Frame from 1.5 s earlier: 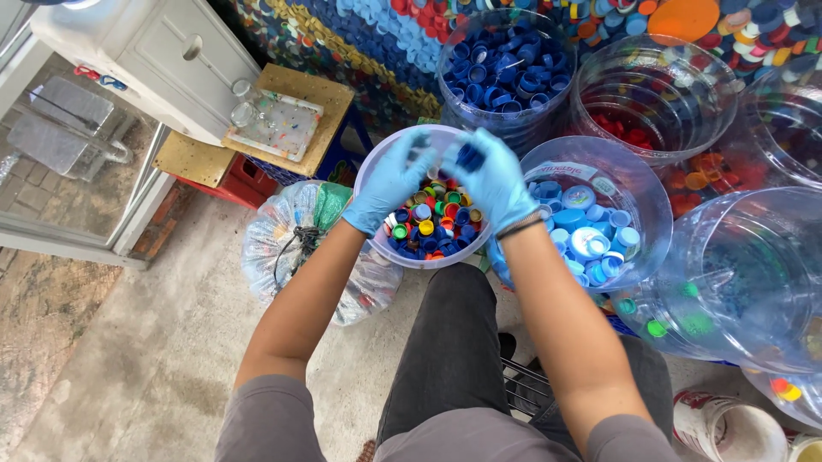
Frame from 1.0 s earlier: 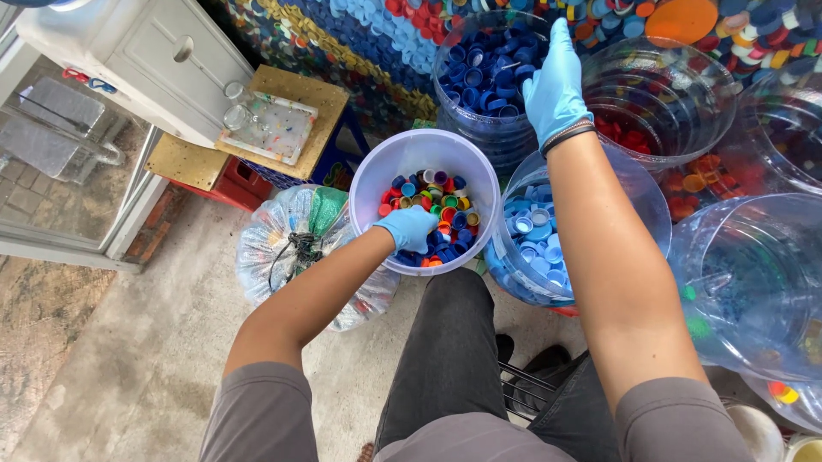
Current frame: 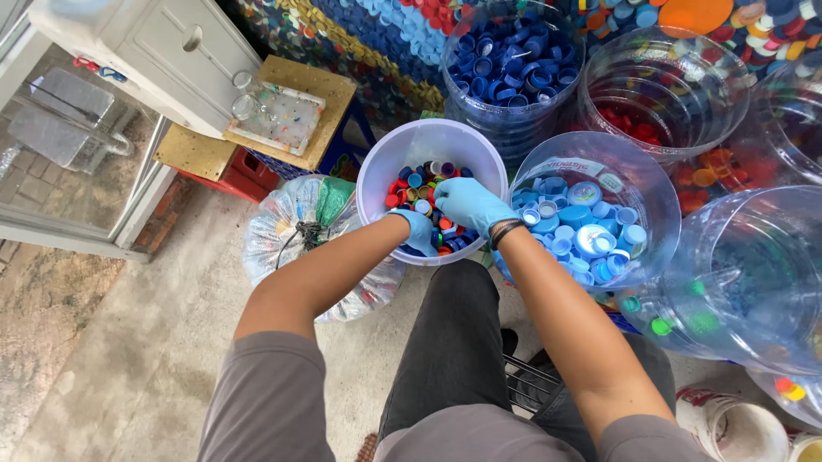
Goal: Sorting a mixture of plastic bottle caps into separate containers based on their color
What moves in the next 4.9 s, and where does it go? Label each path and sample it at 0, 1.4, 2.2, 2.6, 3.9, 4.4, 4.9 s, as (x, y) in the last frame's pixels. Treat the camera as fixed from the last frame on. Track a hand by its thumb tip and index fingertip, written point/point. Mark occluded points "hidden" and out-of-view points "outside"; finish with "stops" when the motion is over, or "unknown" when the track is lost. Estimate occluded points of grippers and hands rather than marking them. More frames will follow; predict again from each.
bunch of dark blue bottle caps: hidden (443, 197) (523, 98) hidden hidden hidden hidden
left hand: (436, 258)/(425, 242) (451, 212)/(458, 200) (434, 216)/(424, 181) (427, 233)/(432, 227) (445, 244)/(440, 238) (446, 246)/(438, 237) (468, 204)/(467, 190)
right hand: (433, 202)/(431, 201) (468, 181)/(464, 174) (526, 76)/(536, 82) (563, 9)/(564, 29) (502, 200)/(497, 179) (501, 198)/(496, 179) (483, 186)/(480, 173)

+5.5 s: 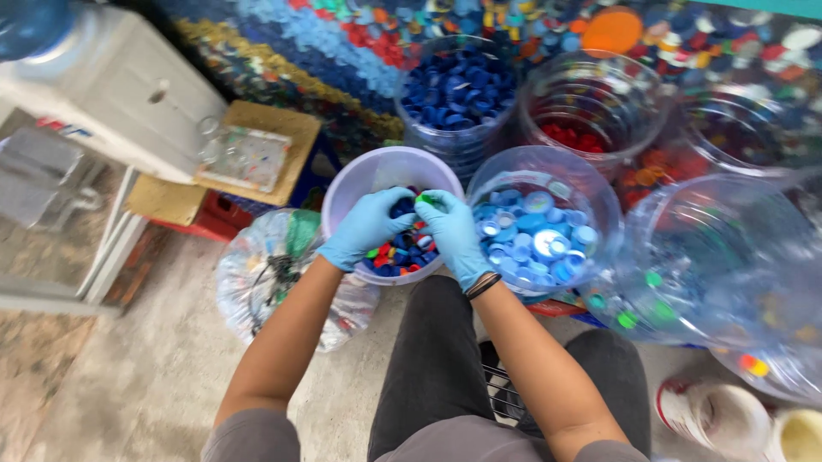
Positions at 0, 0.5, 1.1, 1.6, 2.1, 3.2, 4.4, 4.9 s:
green bottle cap: (430, 201) (638, 234) hidden hidden hidden hidden hidden hidden
dark blue bottle cap: (402, 207) (410, 208) (429, 214) hidden hidden hidden hidden hidden
left hand: (419, 218)/(418, 194) (427, 219)/(425, 199) (446, 227)/(448, 201) (463, 115)/(464, 83) (455, 98)/(437, 57) (380, 233)/(384, 223) (382, 150)/(382, 143) (375, 237)/(384, 235)
right hand: (418, 200)/(424, 193) (619, 244)/(639, 211) (677, 256)/(690, 232) (686, 261)/(685, 239) (685, 265)/(680, 245) (680, 261)/(676, 241) stops

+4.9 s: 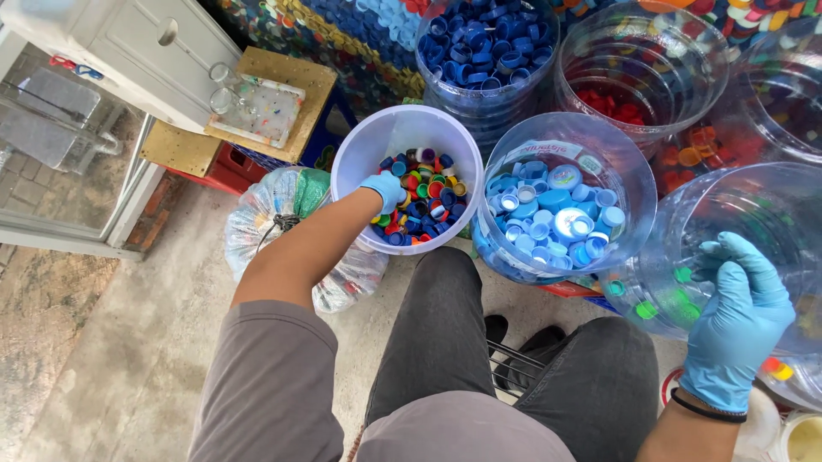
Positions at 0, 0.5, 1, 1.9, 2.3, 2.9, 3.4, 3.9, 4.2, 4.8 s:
bunch of red bottle caps: hidden hidden hidden hidden hidden hidden hidden (437, 179) (454, 178) (448, 189)
left hand: (388, 202)/(398, 201) (391, 198)/(386, 202) (378, 220)/(384, 199) (408, 195)/(410, 186) (411, 185)/(417, 177) (423, 181)/(433, 178) (422, 161)/(425, 163) (451, 194)/(446, 144) (424, 167)/(426, 166) (421, 194)/(422, 193)
right hand: (723, 264)/(725, 239) (725, 261)/(723, 237) (723, 261)/(723, 237) (723, 263)/(723, 238) (722, 264)/(722, 240) (601, 265)/(597, 244) (488, 233)/(481, 211) (445, 140)/(429, 146) (455, 145)/(447, 146) (443, 165)/(435, 156)

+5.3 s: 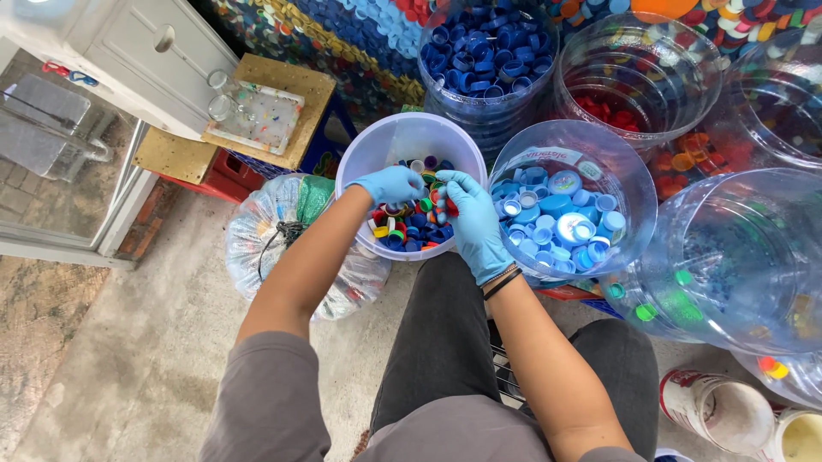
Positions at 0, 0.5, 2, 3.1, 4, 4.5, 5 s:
left hand: (419, 191)/(422, 190) (429, 176)/(436, 162) (413, 225)/(404, 224) (420, 205)/(417, 193) (442, 167)/(448, 140) (426, 219)/(420, 213) (472, 168)/(479, 177)
right hand: (448, 180)/(438, 173) (436, 161)/(425, 163) (781, 19)/(711, 29) (500, 158)/(494, 142) (571, 79)/(567, 78) (638, 74)/(652, 56) (460, 195)/(460, 149)

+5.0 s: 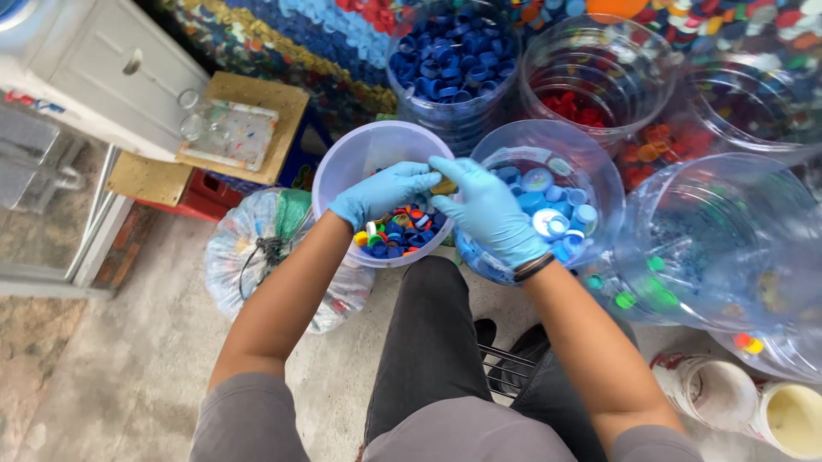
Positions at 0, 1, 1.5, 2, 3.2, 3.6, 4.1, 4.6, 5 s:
yellow bottle cap: (444, 186) outside outside outside (759, 342) stops
left hand: (444, 173)/(452, 181) (435, 217)/(448, 195) (422, 217)/(415, 221) (397, 208)/(400, 211) (446, 219)/(452, 196) (404, 201)/(402, 191) (408, 207)/(407, 203) (423, 193)/(422, 192) (504, 257)/(509, 258)
right hand: (435, 199)/(431, 155) outside outside outside (448, 231)/(447, 207) (553, 203)/(553, 190) (578, 271)/(581, 249) (554, 277)/(559, 254) (496, 260)/(506, 231)

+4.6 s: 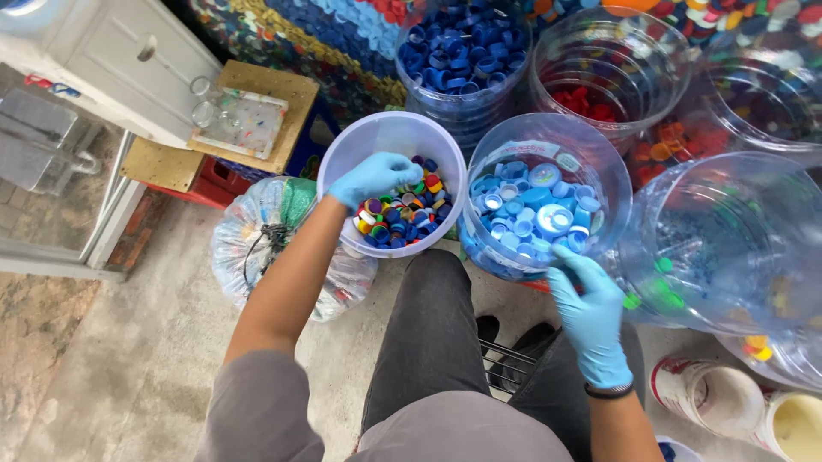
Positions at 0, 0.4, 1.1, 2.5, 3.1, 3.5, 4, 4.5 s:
left hand: (420, 182)/(421, 182) (496, 247)/(501, 248) (395, 221)/(394, 211) (443, 84)/(443, 43) (382, 177)/(380, 175) (396, 186)/(392, 180) (396, 185)/(398, 173) (387, 175)/(391, 165)
right hand: (548, 269)/(553, 246) (489, 249)/(499, 221) (561, 222)/(554, 197) (550, 254)/(547, 234) (551, 251)/(548, 232) (552, 256)/(549, 237) (547, 256)/(544, 238) (490, 252)/(495, 225)

